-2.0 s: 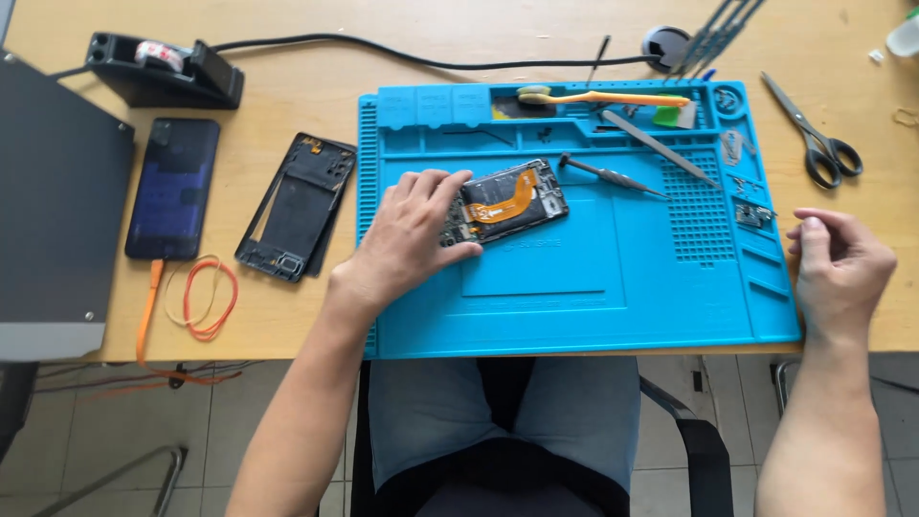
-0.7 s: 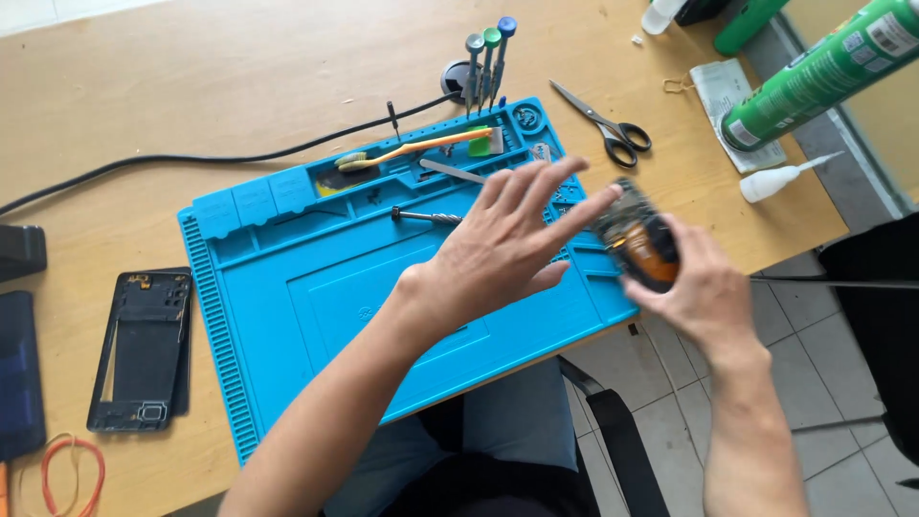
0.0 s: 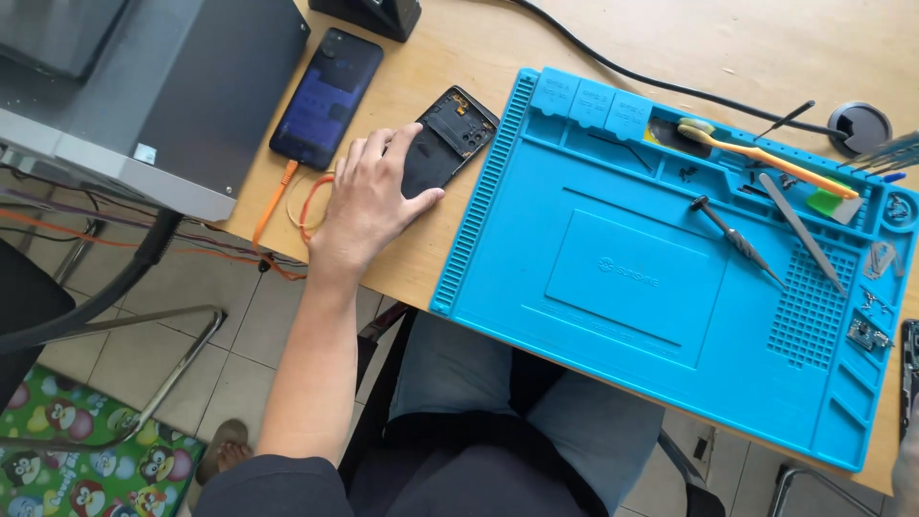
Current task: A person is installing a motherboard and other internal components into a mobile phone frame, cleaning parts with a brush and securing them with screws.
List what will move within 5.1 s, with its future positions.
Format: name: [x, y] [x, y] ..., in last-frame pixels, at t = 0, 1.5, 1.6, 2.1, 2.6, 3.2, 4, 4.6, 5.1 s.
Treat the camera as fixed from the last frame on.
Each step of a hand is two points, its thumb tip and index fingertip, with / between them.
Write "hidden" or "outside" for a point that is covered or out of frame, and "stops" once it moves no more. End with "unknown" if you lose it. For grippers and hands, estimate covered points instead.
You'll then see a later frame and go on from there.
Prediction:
opened phone body with orange flex cable: [910, 376] outside outside outside hidden hidden hidden hidden hidden
black phone midframe: [435, 146] [636, 206] [646, 208] [643, 237] [634, 241] [634, 241] [632, 241] [633, 241] [637, 235]
left hand: [441, 195]/[417, 127] [619, 141]/[641, 111] [619, 143]/[640, 115] [640, 200]/[637, 199] [639, 199]/[632, 199] [637, 200]/[631, 199] [640, 202]/[635, 201] [640, 202]/[635, 201] [639, 194]/[646, 192]
right hand: [878, 369]/[886, 416] [685, 190]/[666, 191] [680, 208]/[669, 200] [658, 214]/[665, 198] [654, 217]/[650, 203] [655, 213]/[649, 201] [650, 201]/[661, 206] [649, 201]/[660, 206] [656, 209]/[666, 200]

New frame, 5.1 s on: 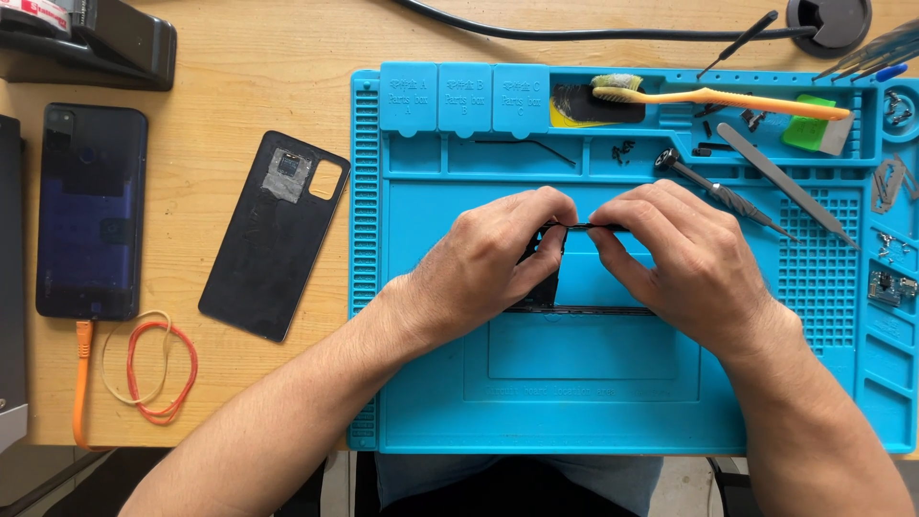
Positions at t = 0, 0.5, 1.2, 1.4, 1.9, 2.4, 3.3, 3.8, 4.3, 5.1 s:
black phone midframe: [577, 269] [581, 269] [595, 258] [594, 262] [599, 264] [613, 309] [598, 324] [583, 328] [585, 342] [586, 340]
left hand: [561, 230]/[569, 227] [563, 233]/[569, 235] [560, 223]/[567, 211] [560, 227]/[566, 222] [563, 234]/[569, 213] [550, 282]/[558, 248] [525, 274]/[542, 250] [519, 250]/[537, 253] [525, 251]/[541, 256] [525, 260]/[539, 264]
right hand: [591, 230]/[599, 219] [592, 231]/[602, 223] [617, 218]/[626, 214] [613, 223]/[623, 216] [620, 225]/[631, 222] [665, 266]/[679, 256] [636, 338]/[652, 298] [626, 373]/[641, 327] [642, 424]/[644, 342] [627, 400]/[637, 334]

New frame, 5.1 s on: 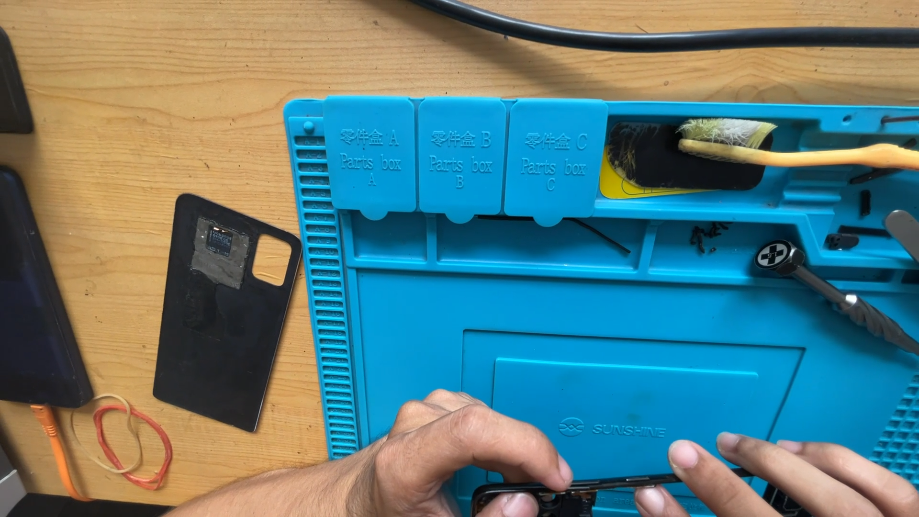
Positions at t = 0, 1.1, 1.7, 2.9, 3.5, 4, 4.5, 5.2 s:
black phone midframe: [610, 498] outside outside outside outside outside outside outside
metal tweezers: [905, 233] [905, 233] [905, 233] outside [666, 495] [668, 489] stops
left hand: [532, 499]/[556, 463] [590, 437]/[631, 408] [584, 430]/[637, 430] [597, 425]/[586, 413] [593, 410]/[596, 425] [594, 419]/[619, 432] [591, 413]/[621, 426] [595, 422]/[619, 434]
right hand: [651, 503]/[678, 437] [663, 404]/[677, 404] [676, 377]/[665, 383] outside outside outside stops

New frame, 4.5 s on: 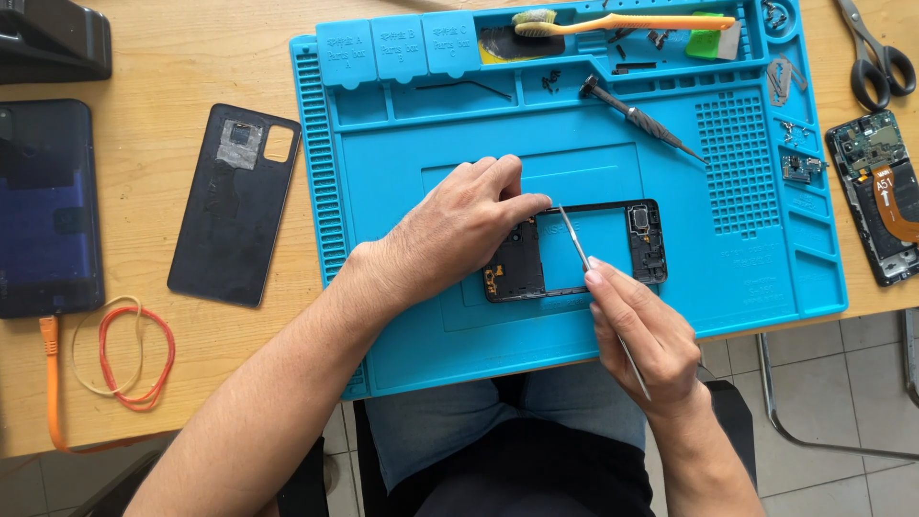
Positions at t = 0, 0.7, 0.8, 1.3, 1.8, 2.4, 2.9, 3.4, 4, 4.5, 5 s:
black phone midframe: [574, 250] [574, 250] [575, 250] [575, 251] [574, 255] [573, 257] [572, 256] [572, 256] [439, 201] [306, 204] [306, 204]
metal tweezers: [605, 302] [606, 303] [608, 303] [610, 304] [639, 297] [647, 296] [661, 292] [653, 289] [722, 250] [712, 260] [582, 139]
tiny black phone side button: hidden hidden hidden hidden hidden hidden hidden hidden [630, 200] [595, 253] [463, 286]
left hand: [518, 203]/[540, 206] [521, 205]/[538, 206] [522, 206]/[539, 202] [524, 208]/[537, 204] [526, 208]/[537, 204] [527, 208]/[536, 207] [524, 207]/[539, 205] [518, 202]/[545, 202] [352, 204]/[373, 190] [509, 302]/[516, 261] [463, 274]/[472, 270]
right hand: [591, 301]/[576, 273] [594, 300]/[580, 273] [593, 302]/[579, 276] [596, 304]/[580, 278] [622, 289]/[603, 261] [632, 285]/[610, 257] [649, 285]/[629, 258] [640, 290]/[629, 260] [756, 265]/[725, 235] [735, 250]/[698, 249] [593, 172]/[614, 181]

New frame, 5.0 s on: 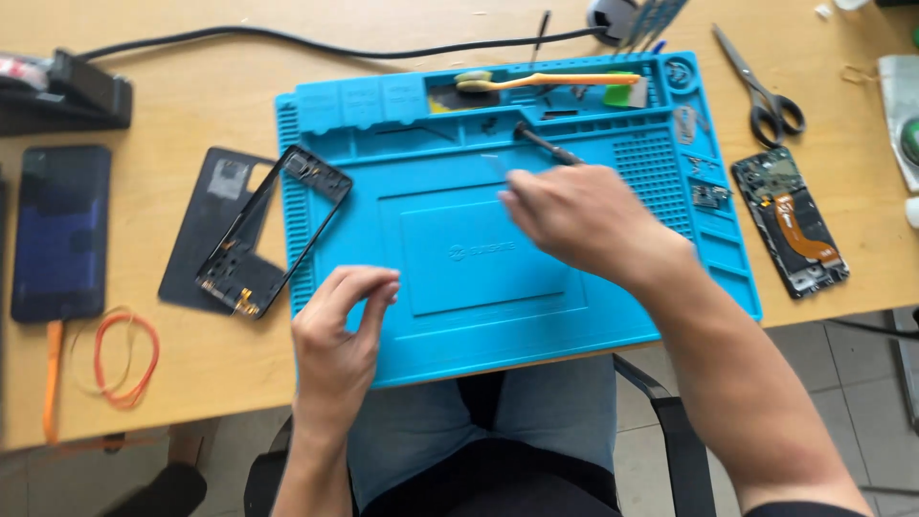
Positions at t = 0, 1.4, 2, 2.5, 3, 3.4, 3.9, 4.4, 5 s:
metal tweezers: [505, 175] [511, 219] stops
tiny black phone side button: [393, 292] hidden [476, 118] [486, 151] [467, 138] [469, 144] [471, 149] [471, 153] [465, 148]
small metal scalpel blade: hidden [568, 154] [492, 123] [500, 152] [501, 154] [487, 152] [495, 148] [496, 147] [487, 156]
left hand: [394, 282]/[400, 278] [473, 226]/[477, 231] [470, 121]/[474, 124] [476, 147]/[468, 138] [463, 143]/[461, 140] [464, 150]/[461, 149] [468, 151]/[465, 155] [468, 158]/[465, 150] [461, 154]/[457, 152]
right hand: [511, 201]/[533, 210] [574, 156]/[592, 123] [494, 143]/[498, 118] [502, 159]/[506, 144] [501, 160]/[504, 142] [503, 156]/[516, 132] [497, 165]/[496, 164] [494, 166]/[495, 165] [500, 165]/[534, 131]

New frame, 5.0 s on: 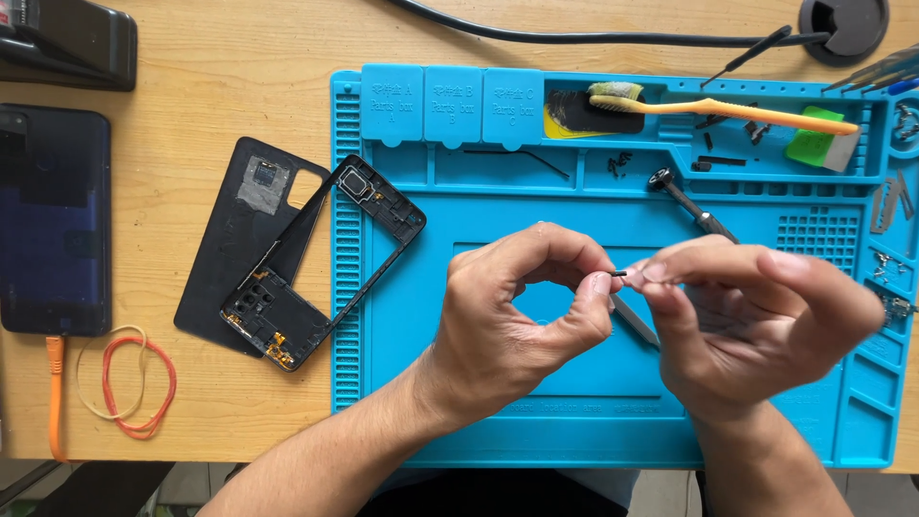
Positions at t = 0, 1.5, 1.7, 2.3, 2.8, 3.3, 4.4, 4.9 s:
small metal scalpel blade: [638, 273] [626, 289] [624, 288] [629, 291] [629, 290] [634, 287] [627, 281] [634, 286]
right hand: [651, 286]/[737, 278] [622, 308]/[652, 297] [622, 306]/[651, 294] [617, 305]/[653, 299] [622, 303]/[655, 299] [618, 304]/[659, 299] [626, 286]/[655, 282] [630, 303]/[663, 298]

